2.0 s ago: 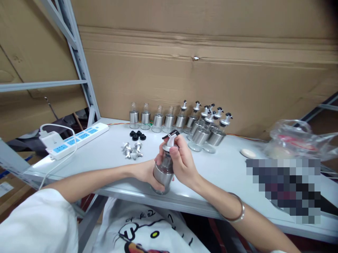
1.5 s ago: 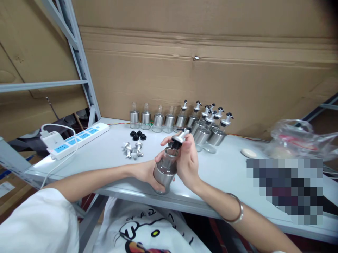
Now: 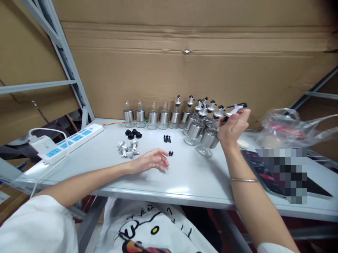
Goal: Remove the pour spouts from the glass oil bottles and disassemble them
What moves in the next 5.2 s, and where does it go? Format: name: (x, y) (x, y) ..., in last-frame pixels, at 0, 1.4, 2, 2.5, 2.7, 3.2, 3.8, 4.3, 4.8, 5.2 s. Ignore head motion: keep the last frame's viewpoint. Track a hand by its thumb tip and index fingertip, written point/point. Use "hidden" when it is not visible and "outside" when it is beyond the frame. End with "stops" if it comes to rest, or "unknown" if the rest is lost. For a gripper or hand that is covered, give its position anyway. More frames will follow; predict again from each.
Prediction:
silver pour spout: (234, 111) (160, 147) (155, 160) (159, 168) (159, 168) (158, 168) (159, 169) (157, 157) (156, 154) (157, 154)
black spout lever: (239, 105) (159, 141) (159, 151) (164, 139) (170, 140) (179, 140) (173, 140) (170, 139) stops
small black spout cap: hidden hidden hidden (164, 163) (164, 164) (163, 164) (165, 166) (162, 151) (161, 146) (162, 146)
black rubber stopper: (225, 119) hidden (153, 164) hidden hidden hidden hidden hidden hidden (154, 157)
left hand: (162, 158)/(168, 157) (163, 152)/(157, 148) (163, 167)/(157, 165) (161, 173)/(160, 168) (159, 173)/(162, 168) (157, 172)/(162, 167) (158, 173)/(163, 169) (161, 164)/(163, 156) (162, 162)/(160, 154) (163, 163)/(160, 156)
right hand: (237, 112)/(230, 113) (158, 147)/(160, 147) (156, 158)/(161, 151) (166, 139)/(165, 143) (175, 133)/(173, 135) (184, 140)/(176, 138) (182, 142)/(175, 145) (181, 142)/(174, 145) (162, 147)/(158, 149) (161, 145)/(163, 153)

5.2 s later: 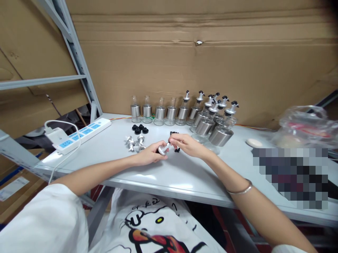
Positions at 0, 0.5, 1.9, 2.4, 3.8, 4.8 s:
silver pour spout: (164, 149) (163, 148) (163, 149) (163, 148) (160, 142) (161, 146)
small black spout cap: (170, 141) (175, 136) hidden hidden (179, 147) hidden
black rubber stopper: (161, 152) (159, 150) (160, 151) (160, 150) (158, 146) (161, 143)
left hand: (170, 159)/(167, 151) (170, 157)/(167, 151) (170, 157)/(167, 152) (170, 156)/(167, 151) (168, 149)/(164, 144) (156, 157)/(165, 142)
right hand: (168, 140)/(170, 148) (175, 135)/(179, 139) (178, 141)/(178, 145) (179, 140)/(171, 140) (183, 146)/(178, 148) (161, 153)/(162, 148)

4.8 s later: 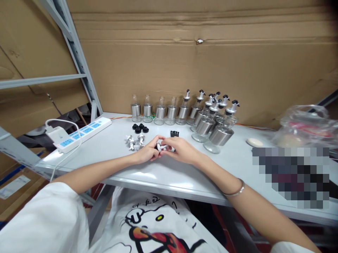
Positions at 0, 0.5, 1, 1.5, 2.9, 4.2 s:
silver pour spout: (161, 145) (167, 140) (163, 143) (163, 140) (178, 124) (156, 149)
black rubber stopper: (161, 142) (163, 140) (159, 142) (158, 139) (130, 128) hidden
left hand: (157, 156)/(166, 141) (163, 143)/(165, 138) (160, 146)/(158, 140) (158, 140)/(156, 137) (128, 129)/(132, 127) (144, 128)/(144, 134)
right hand: (161, 152)/(162, 147) (167, 137)/(174, 149) (162, 144)/(167, 153) (164, 143)/(167, 147) (184, 128)/(176, 119) (162, 157)/(158, 156)

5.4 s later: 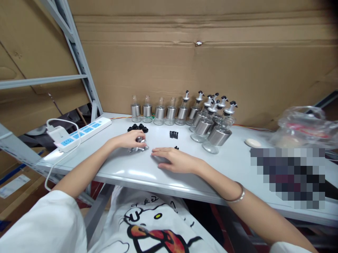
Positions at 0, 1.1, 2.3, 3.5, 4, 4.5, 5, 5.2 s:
glass oil bottle with steel sleeve: (203, 126) (203, 126) (190, 135) (169, 163) (169, 163) (170, 163) (170, 164) (169, 162)
silver pour spout with stopper: (213, 108) (213, 108) (212, 111) (174, 137) (172, 135) (172, 131) (173, 131) (184, 125)
black spout lever: hidden hidden (225, 103) (178, 127) (174, 124) (165, 126) (167, 126) (175, 122)
left hand: (148, 145)/(144, 143) (150, 137)/(154, 135) (169, 170)/(172, 138) (168, 183)/(171, 167) (169, 184)/(172, 168) (169, 184)/(172, 167) (168, 186)/(170, 169) (168, 186)/(170, 169)
right hand: (159, 166)/(151, 156) (200, 118)/(212, 105) (206, 123)/(212, 114) (178, 143)/(169, 136) (180, 137)/(168, 135) (180, 126)/(164, 137) (182, 123)/(166, 136) (201, 120)/(178, 131)

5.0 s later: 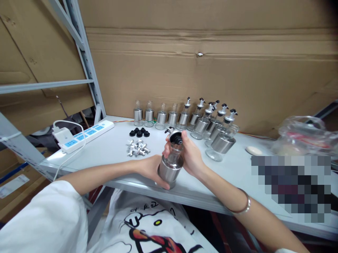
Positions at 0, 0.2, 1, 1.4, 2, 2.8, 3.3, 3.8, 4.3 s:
glass oil bottle with steel sleeve: (171, 169) (170, 166) (174, 156) (215, 144) (215, 147) (210, 147) (207, 135) stops
silver pour spout with stopper: (175, 136) (185, 131) (208, 119) (223, 111) (219, 113) (207, 117) (172, 135) (162, 145) (162, 158)
black spout lever: (168, 131) (176, 127) (213, 109) (229, 105) (224, 107) (212, 111) (171, 128) (165, 138) (165, 151)
left hand: (168, 191)/(170, 173) (168, 191)/(170, 174) (170, 179)/(175, 154) (168, 153)/(167, 141) (155, 154)/(163, 140) (158, 155)/(164, 152) (159, 145)/(154, 160) (168, 148)/(163, 149) (170, 167)/(165, 164)
right hand: (184, 128)/(167, 141) (201, 127)/(179, 136) (220, 121)/(203, 125) (223, 109)/(218, 117) (214, 113)/(215, 116) (200, 118)/(203, 119) (175, 135)/(175, 145) (167, 146)/(164, 145) (163, 155)/(163, 152)

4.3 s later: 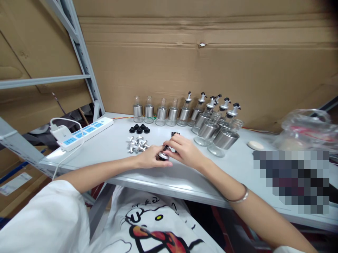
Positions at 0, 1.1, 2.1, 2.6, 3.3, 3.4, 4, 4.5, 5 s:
silver pour spout with stopper: (163, 155) (161, 148) (161, 145) (163, 144) stops
black spout lever: (166, 148) (181, 135) (181, 137) hidden hidden hidden hidden (180, 136) (180, 136)
small black spout cap: hidden (164, 139) (165, 136) (170, 137) (174, 139) (174, 138) (179, 141) (180, 148) (179, 149)
left hand: (171, 163)/(166, 160) (170, 154)/(167, 152) (168, 150)/(160, 141) (170, 149)/(166, 147) (171, 151)/(169, 148) (171, 150)/(169, 147) (169, 147)/(169, 145) stops
right hand: (164, 151)/(164, 148) (184, 134)/(184, 136) (186, 139)/(180, 139) (176, 134)/(170, 130) (173, 137)/(177, 147) (174, 134)/(177, 146) (181, 142)/(177, 142) (184, 147)/(181, 149) (185, 148)/(177, 150)

